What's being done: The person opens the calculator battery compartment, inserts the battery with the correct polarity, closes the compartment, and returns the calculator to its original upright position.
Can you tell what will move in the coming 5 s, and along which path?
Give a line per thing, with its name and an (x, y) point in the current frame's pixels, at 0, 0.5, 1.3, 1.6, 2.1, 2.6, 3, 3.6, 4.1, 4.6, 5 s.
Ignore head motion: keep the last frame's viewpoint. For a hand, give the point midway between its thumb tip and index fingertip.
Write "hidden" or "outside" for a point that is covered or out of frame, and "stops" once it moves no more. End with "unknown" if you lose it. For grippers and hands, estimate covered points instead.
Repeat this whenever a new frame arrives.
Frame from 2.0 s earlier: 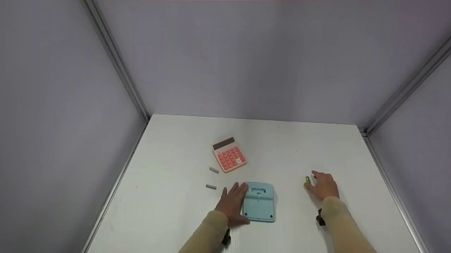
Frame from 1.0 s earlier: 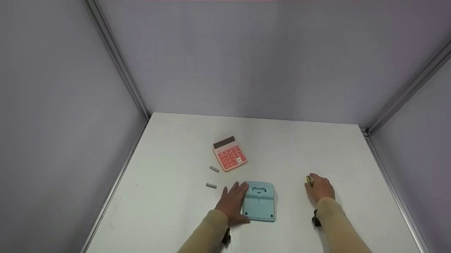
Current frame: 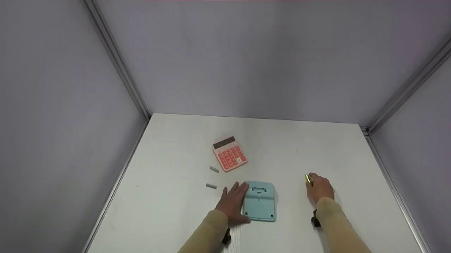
green and gold battery: (308, 179) (305, 177) (291, 169) (287, 167) (284, 168) (284, 169) (280, 170) (276, 168) (272, 173) (266, 178) (263, 185)
right hand: (308, 179) (303, 176) (289, 169) (284, 168) (282, 170) (282, 170) (279, 171) (274, 168) (269, 173) (263, 179) (259, 185)

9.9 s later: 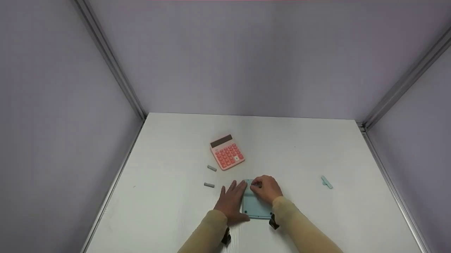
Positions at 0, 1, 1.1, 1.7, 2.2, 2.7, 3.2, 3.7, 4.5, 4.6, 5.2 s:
right hand: (250, 187) (251, 187) (251, 187) (253, 187) (254, 187) (255, 183) (286, 172) (324, 173) (340, 187) (339, 188) (335, 189)

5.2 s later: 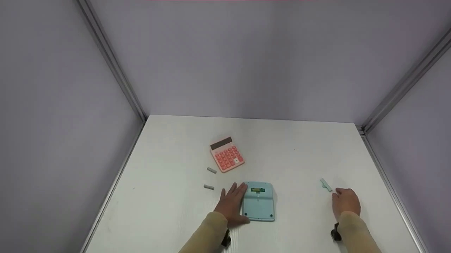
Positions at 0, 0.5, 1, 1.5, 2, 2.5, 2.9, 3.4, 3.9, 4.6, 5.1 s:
light blue battery cover: (326, 185) (326, 185) (325, 184) (324, 183) (311, 180) (294, 177) (282, 177) (266, 184) (255, 190) stops
right hand: (334, 192) (329, 189) (328, 188) (328, 186) (313, 181) (296, 178) (284, 178) (268, 185) (256, 190) stops

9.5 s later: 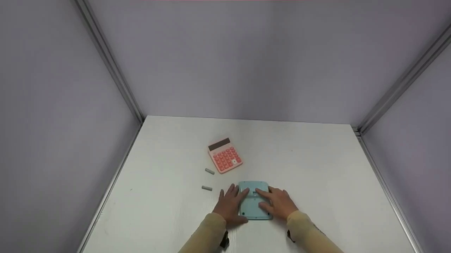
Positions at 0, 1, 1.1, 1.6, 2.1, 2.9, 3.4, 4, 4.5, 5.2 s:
light blue calculator: (254, 200) (257, 195) (258, 194) (261, 191) (263, 190) (266, 186) (265, 184) (271, 181) (280, 174) (283, 174)
left hand: (247, 205) (248, 198) (249, 197) (256, 196) unknown
right hand: (256, 197) (258, 189) (258, 188) (258, 183) (258, 182) (268, 178) (269, 177) (283, 172) (294, 165) (296, 165)

